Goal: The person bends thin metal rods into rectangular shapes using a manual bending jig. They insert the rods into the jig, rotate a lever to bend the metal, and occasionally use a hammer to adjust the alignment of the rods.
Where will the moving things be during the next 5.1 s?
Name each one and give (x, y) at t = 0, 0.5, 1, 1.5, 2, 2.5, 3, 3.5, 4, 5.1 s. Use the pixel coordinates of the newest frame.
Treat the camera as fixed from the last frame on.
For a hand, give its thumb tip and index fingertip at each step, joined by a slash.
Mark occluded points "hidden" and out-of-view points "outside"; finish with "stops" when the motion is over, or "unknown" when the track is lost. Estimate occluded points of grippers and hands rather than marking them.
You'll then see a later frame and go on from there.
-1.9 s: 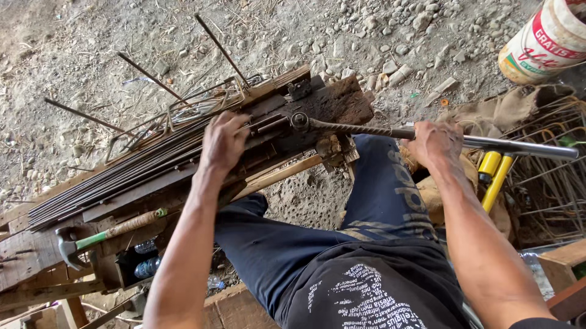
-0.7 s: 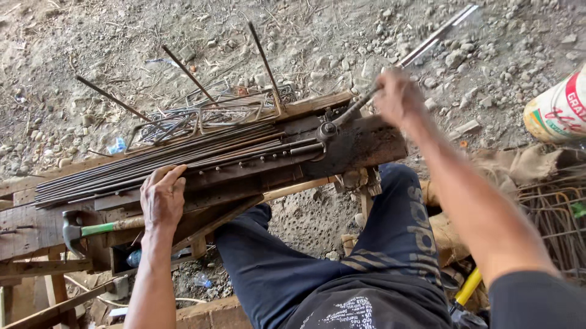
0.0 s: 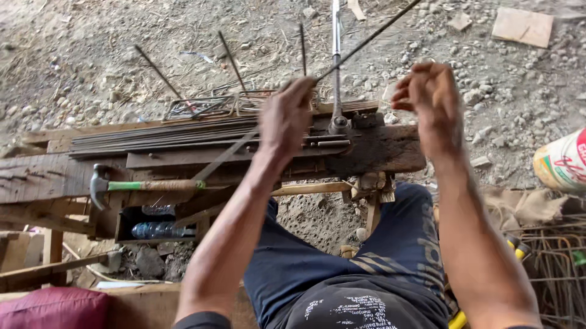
steel bending lever with chrome handle: (336, 50) (336, 50) (336, 50) (336, 50) (338, 62) (430, 84) (441, 91) (485, 148) (480, 164) (488, 194)
thin metal rod: (307, 85) (406, 152) (349, 139) (307, 142) (300, 144) (295, 144) (297, 145) (355, 152) (363, 182) (362, 205)
left hand: (314, 91)/(321, 82) (323, 172)/(322, 159) (265, 158)/(266, 145) (269, 158)/(269, 148) (269, 158)/(270, 149) (268, 156)/(269, 147) (266, 157)/(268, 147) (295, 177)/(291, 157) (400, 269)/(401, 268) (380, 311)/(381, 310)
right hand: (412, 78)/(412, 69) (424, 163)/(422, 158) (403, 138)/(397, 134) (393, 133)/(390, 134) (347, 97)/(328, 87) (422, 95)/(434, 98) (436, 109)/(436, 97) (471, 147)/(479, 152) (452, 166)/(481, 161) (532, 193)/(509, 183)

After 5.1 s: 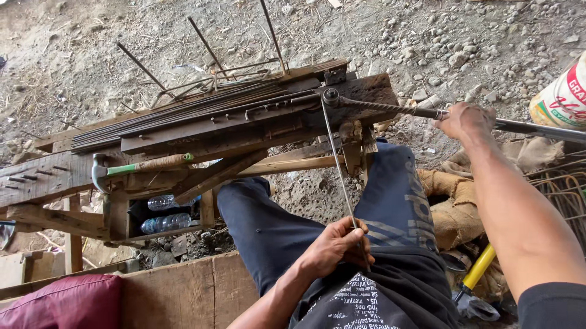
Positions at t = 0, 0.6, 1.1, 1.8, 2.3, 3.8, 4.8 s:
steel bending lever with chrome handle: (456, 117) (458, 122) (456, 103) (420, 36) (420, 36) (420, 36) outside
thin metal rod: (331, 137) (330, 138) (330, 129) (308, 30) (266, 59) (314, 100) (303, 104)
left hand: (362, 230)/(364, 231) (353, 238)/(357, 236) (357, 226)/(362, 225) (411, 135)/(405, 134) (238, 126)/(266, 118) (291, 145)/(285, 127) (295, 157)/(285, 134)
right hand: (495, 105)/(475, 102) (460, 154)/(479, 138) (432, 115)/(453, 114) (367, 57)/(339, 64) (386, 81)/(377, 86) (363, 95)/(370, 102) (320, 65)/(305, 65)

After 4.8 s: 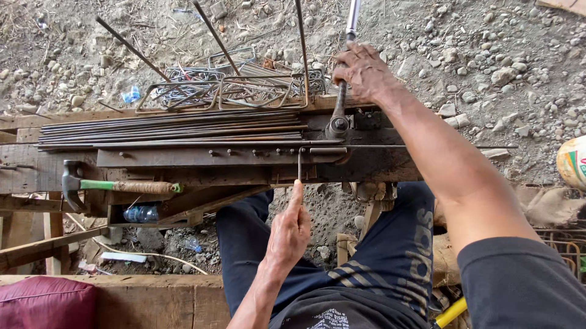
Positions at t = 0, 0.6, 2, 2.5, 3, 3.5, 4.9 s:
steel bending lever with chrome handle: (351, 41) (457, 76) (488, 114) (502, 197) (491, 227) (496, 220) (560, 313)
thin metal rod: (325, 147) (327, 146) (332, 146) (332, 162) (325, 169) (328, 181) (339, 201)
left hand: (303, 211)/(296, 181) (302, 212)/(294, 183) (302, 205)/(296, 176) (299, 206)/(295, 177) (297, 202)/(294, 175) (300, 232)/(299, 193) (298, 190)/(308, 181)
right hand: (353, 83)/(336, 77) (449, 86)/(455, 90) (498, 97)/(500, 88) (461, 184)/(488, 196) (457, 211)/(480, 217) (457, 206)/(483, 214) (372, 264)/(370, 245)

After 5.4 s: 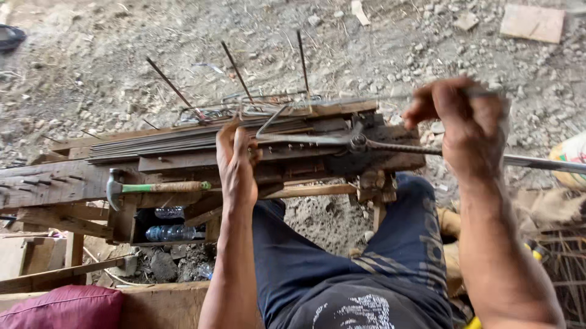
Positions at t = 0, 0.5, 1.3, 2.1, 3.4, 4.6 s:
steel bending lever with chrome handle: (476, 156) (476, 156) (476, 156) (396, 52) (484, 115) (491, 197)
thin metal rod: (307, 114) (304, 161) (311, 158) (311, 169) (314, 160) (308, 164)
left hand: (242, 131)/(243, 124) (265, 172)/(261, 159) (276, 168)/(270, 148) (274, 172)/(267, 155) (348, 181)/(348, 179) (344, 181)/(347, 177)
right hand: (429, 84)/(413, 96) (380, 130)/(369, 134) (385, 100)/(389, 114) (406, 82)/(403, 84) (463, 126)/(467, 139) (458, 200)/(477, 204)

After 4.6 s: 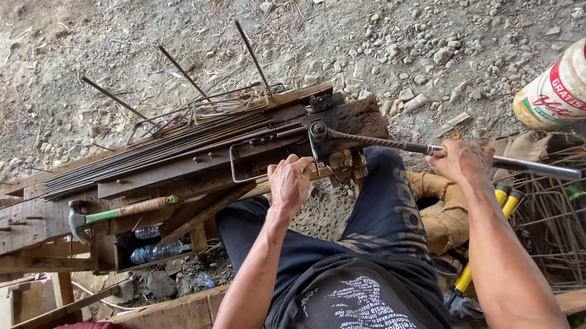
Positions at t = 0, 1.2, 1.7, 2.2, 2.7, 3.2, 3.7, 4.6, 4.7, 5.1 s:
steel bending lever with chrome handle: (449, 154) (436, 122) (438, 121) (438, 122) (439, 122) (432, 100) (390, 65) (394, 67) (410, 70) (445, 149)
thin metal rod: (273, 155) (271, 154) (275, 154) (240, 52) (296, 169) (298, 169) (300, 170) (299, 173) (297, 169) (298, 168)
left hand: (312, 166)/(314, 161) (311, 168)/(309, 167) (264, 184)/(253, 154) (194, 93)/(213, 90) (329, 204)/(317, 183) (334, 201)/(317, 174) (340, 201)/(322, 176) (331, 204)/(319, 176) (330, 201)/(319, 173) (328, 198)/(317, 169)
right hand: (426, 161)/(445, 162) (425, 133)/(441, 131) (436, 130)/(442, 131) (435, 131)/(442, 131) (434, 131)/(444, 130) (424, 104)/(434, 110) (393, 69)/(403, 72) (389, 67)/(400, 63) (404, 61)/(413, 66) (421, 156)/(447, 159)

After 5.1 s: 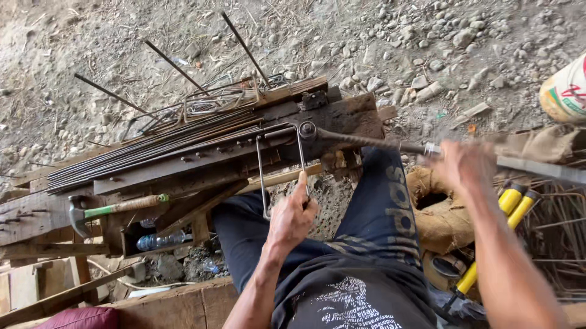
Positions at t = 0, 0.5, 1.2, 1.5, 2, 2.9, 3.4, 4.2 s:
steel bending lever with chrome handle: (444, 153) (440, 134) (434, 208) (442, 166) (435, 147) stops
thin metal rod: (283, 171) (281, 171) (277, 178) (251, 160) (273, 131) (240, 214) (179, 112) (171, 114)
left hand: (312, 203)/(304, 172) (307, 199)/(302, 167) (306, 198)/(301, 170) (282, 149)/(283, 125) (212, 166)/(212, 155) (213, 211)/(226, 205) (193, 216)/(194, 203) (213, 223)/(215, 214)
right hand: (418, 159)/(447, 163) (431, 140)/(439, 133) (410, 206)/(433, 216) (427, 175)/(445, 174) (379, 139)/(340, 109) (291, 173)/(288, 174) (223, 85)/(226, 90) (220, 116)/(228, 114)

